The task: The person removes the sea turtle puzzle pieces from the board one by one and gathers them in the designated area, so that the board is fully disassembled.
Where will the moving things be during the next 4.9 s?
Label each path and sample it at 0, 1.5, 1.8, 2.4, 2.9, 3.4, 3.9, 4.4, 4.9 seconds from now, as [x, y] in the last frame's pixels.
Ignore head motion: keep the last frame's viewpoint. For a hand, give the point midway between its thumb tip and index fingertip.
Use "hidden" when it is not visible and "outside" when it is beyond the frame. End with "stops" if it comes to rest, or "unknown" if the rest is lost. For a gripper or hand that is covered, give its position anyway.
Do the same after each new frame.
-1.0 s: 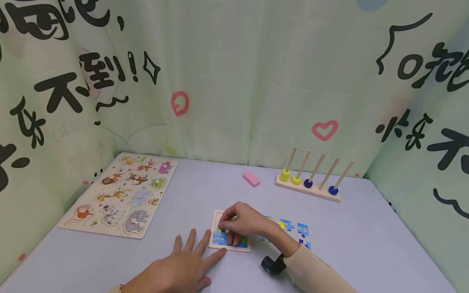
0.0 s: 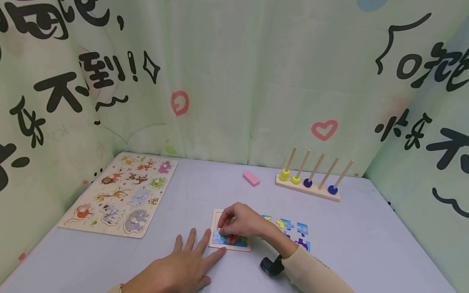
blue corner puzzle piece: [219, 238] [244, 232] [257, 243] [265, 251] stops
right hand: [227, 229] [251, 226] [264, 231] [271, 240] [272, 241] [272, 241] [269, 238] [254, 229] [239, 228]

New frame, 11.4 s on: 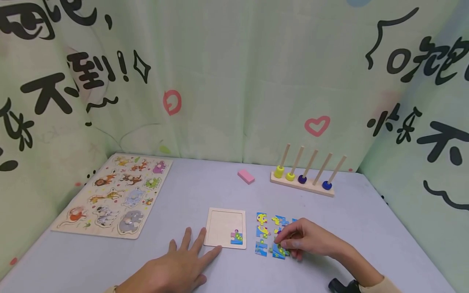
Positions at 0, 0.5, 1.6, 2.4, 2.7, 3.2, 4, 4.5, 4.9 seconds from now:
right hand: [284, 242] [284, 242] [272, 233] [244, 227] stops

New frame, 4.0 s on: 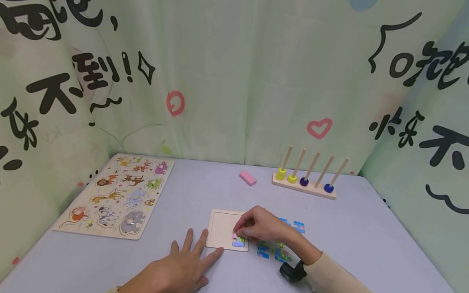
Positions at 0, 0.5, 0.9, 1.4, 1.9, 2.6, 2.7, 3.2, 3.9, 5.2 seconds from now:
pink, green and blue corner puzzle piece: [238, 240] [239, 241] [238, 239] [248, 240] [264, 244] [292, 254] [295, 256] [302, 260] [300, 261] hidden
right hand: [243, 231] [242, 233] [244, 230] [252, 229] [269, 234] [295, 243] [298, 244] [304, 250] [304, 251] unknown

